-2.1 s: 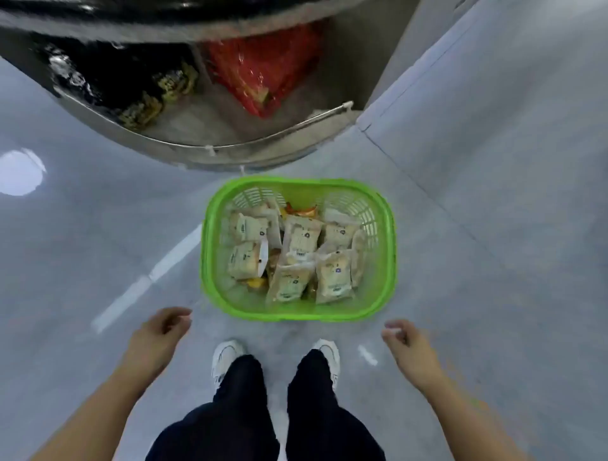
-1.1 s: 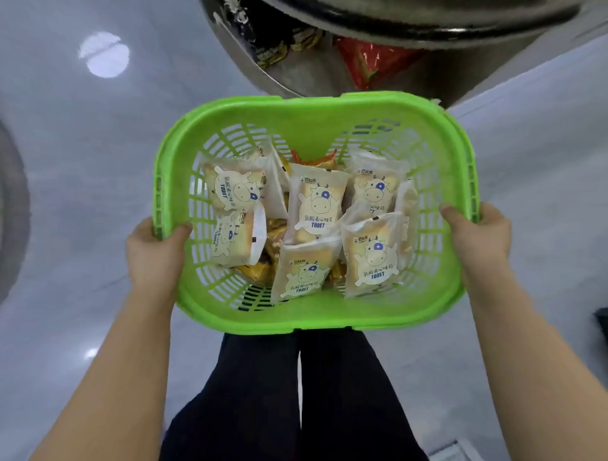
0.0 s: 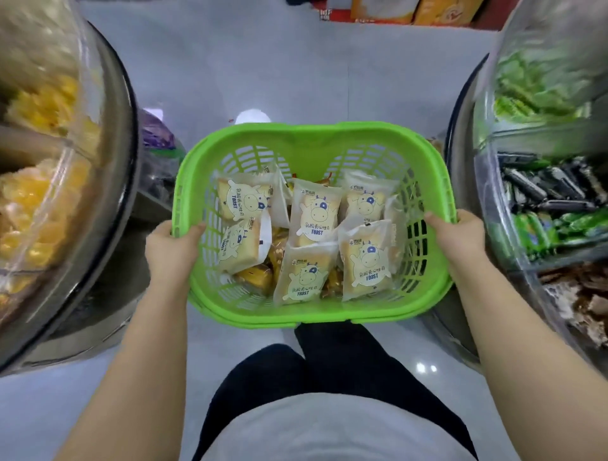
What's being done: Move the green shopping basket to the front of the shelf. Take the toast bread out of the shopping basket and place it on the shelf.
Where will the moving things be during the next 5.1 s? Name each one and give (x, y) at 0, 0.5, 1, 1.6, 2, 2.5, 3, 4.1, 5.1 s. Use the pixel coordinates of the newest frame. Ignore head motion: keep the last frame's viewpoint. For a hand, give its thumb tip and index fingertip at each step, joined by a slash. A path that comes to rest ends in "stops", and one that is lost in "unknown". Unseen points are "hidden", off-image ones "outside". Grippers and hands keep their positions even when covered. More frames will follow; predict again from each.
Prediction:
green shopping basket: (313, 224) (326, 30) outside outside outside outside outside outside outside
white toast packet with cow print: (305, 276) (305, 276) (305, 276) (305, 276) (305, 276) (305, 276) (305, 276) outside outside
white toast packet with cow print: (315, 214) (315, 214) (315, 214) (315, 214) (315, 214) (315, 214) (315, 214) (315, 214) outside
white toast packet with cow print: (367, 259) (367, 259) (367, 259) (367, 259) (367, 259) (367, 259) (367, 259) outside outside
left hand: (203, 222)/(197, 226) (242, 9)/(234, 13) outside outside outside outside outside outside outside
right hand: (423, 211)/(429, 215) (420, 43)/(425, 49) outside outside outside outside outside outside outside

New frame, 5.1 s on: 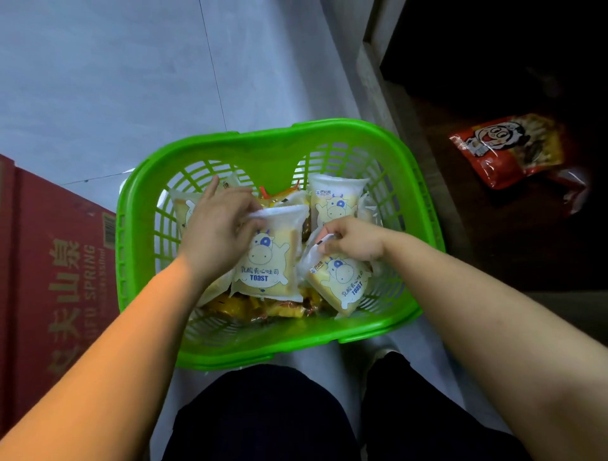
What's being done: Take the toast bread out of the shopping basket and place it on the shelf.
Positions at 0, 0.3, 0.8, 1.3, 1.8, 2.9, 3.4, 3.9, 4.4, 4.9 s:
white toast packet with cow print: (277, 251) (230, 184) hidden hidden hidden hidden hidden hidden hidden hidden
white toast packet with cow print: (337, 276) (339, 242) hidden hidden hidden hidden hidden hidden hidden hidden
left hand: (258, 219)/(255, 213) (219, 223)/(218, 224) unknown
right hand: (317, 250)/(312, 247) (336, 204)/(331, 203) unknown

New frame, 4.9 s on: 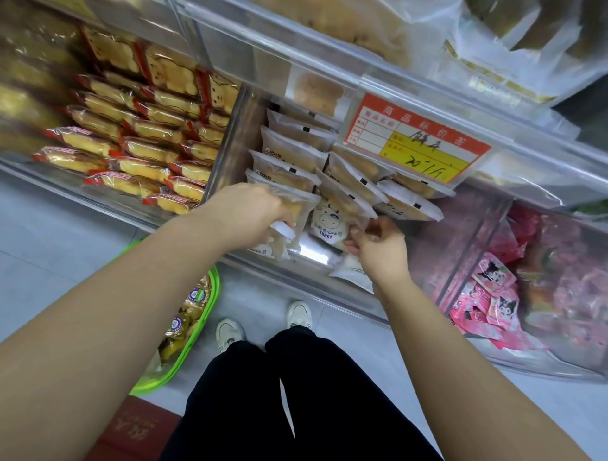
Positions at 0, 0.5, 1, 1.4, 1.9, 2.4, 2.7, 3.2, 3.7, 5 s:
white toast packet with cow print: (274, 241) (244, 213) stops
white toast packet with cow print: (337, 215) (339, 226) (337, 230) (332, 225) (353, 235) (326, 237) (335, 245) (331, 231) hidden hidden
white toast packet with cow print: hidden hidden hidden hidden hidden hidden hidden (123, 338) (123, 338) (138, 330)
left hand: (273, 237)/(294, 218) (342, 188)/(346, 178) (329, 196)/(327, 194) (336, 180)/(337, 168) (382, 220)/(379, 200) (380, 205)/(390, 206) (361, 211)/(375, 205) (324, 197)/(340, 187) (98, 366)/(98, 358) (113, 328)/(116, 324)
right hand: (354, 229)/(360, 231) (364, 282)/(369, 243) (397, 235)/(393, 213) (397, 247)/(394, 246) (412, 213)/(419, 185) (377, 233)/(431, 205) (382, 239)/(433, 208) (374, 240)/(378, 218) (148, 346)/(145, 335) (169, 290)/(169, 288)

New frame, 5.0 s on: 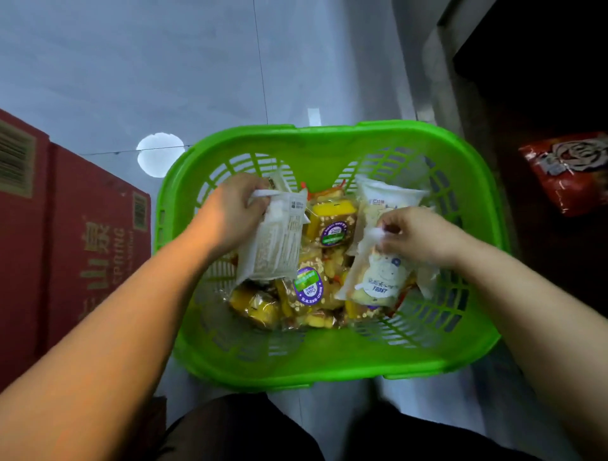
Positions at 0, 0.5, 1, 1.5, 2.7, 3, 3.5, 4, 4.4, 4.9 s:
white toast packet with cow print: (274, 238) (298, 235) hidden hidden hidden hidden hidden hidden hidden hidden
white toast packet with cow print: (377, 271) (370, 253) hidden hidden hidden hidden hidden hidden hidden hidden
right hand: (376, 246)/(384, 247) (375, 207)/(381, 221) unknown

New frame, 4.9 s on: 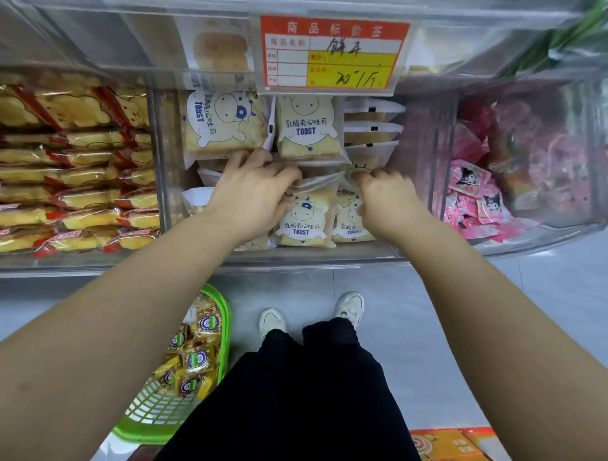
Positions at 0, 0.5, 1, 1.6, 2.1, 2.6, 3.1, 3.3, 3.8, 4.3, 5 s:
white toast packet with cow print: (311, 128) (311, 128) (311, 128) (311, 128) (309, 133) (371, 147) (381, 186) (376, 193) (359, 210) (370, 211) (362, 204)
white toast packet with cow print: (307, 213) (305, 205) (308, 190) (311, 203) (316, 199) hidden hidden hidden (314, 192) hidden hidden
white toast packet with cow print: (351, 215) (365, 215) (304, 226) (312, 233) (309, 228) (315, 230) (315, 230) (314, 241) (307, 227) (310, 227) (315, 226)
left hand: (288, 200)/(288, 176) (288, 197)/(279, 171) (306, 228)/(295, 192) (297, 234)/(291, 194) (302, 228)/(293, 181) (332, 127)/(316, 127) (355, 191)/(346, 166) (358, 231)/(337, 177) (314, 231)/(312, 174) (359, 233)/(357, 207) (331, 200)/(347, 191)
right hand: (368, 202)/(359, 175) (378, 204)/(373, 200) (325, 183)/(330, 185) (319, 186)/(316, 176) (316, 163)/(326, 148) (382, 168)/(375, 177) (381, 186)/(430, 96) (389, 183)/(402, 147) (380, 193)/(379, 182) (367, 165)/(372, 162) (355, 160)/(354, 138)

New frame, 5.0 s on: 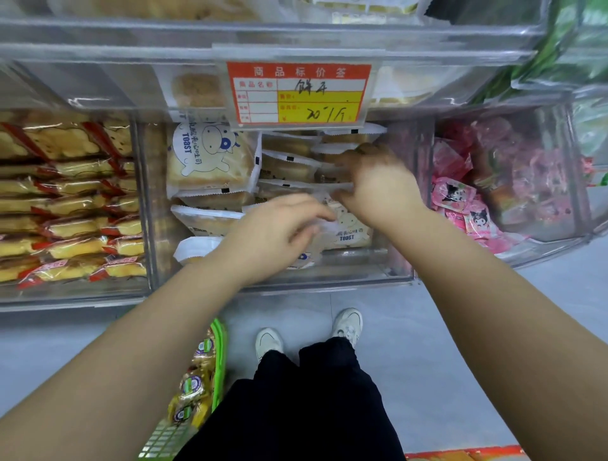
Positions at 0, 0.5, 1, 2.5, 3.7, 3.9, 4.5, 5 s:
white toast packet with cow print: (213, 157) (212, 150) (329, 211) (348, 236) (353, 224) (353, 224) hidden hidden
white toast packet with cow print: (302, 249) (289, 246) (289, 246) (289, 246) hidden hidden hidden hidden
white toast packet with cow print: hidden hidden hidden hidden hidden (41, 426) (170, 333) (179, 341)
left hand: (316, 223)/(332, 213) (215, 205)/(212, 168) (308, 216)/(281, 158) (263, 186)/(281, 187) (25, 349)/(22, 338) outside (166, 393)/(166, 389) (154, 341)/(151, 340)
right hand: (340, 182)/(339, 160) (228, 144)/(250, 146) (369, 198)/(344, 196) (343, 190)/(346, 180) (133, 261)/(113, 260) (75, 418)/(61, 422) (180, 339)/(176, 326) (173, 345)/(169, 345)

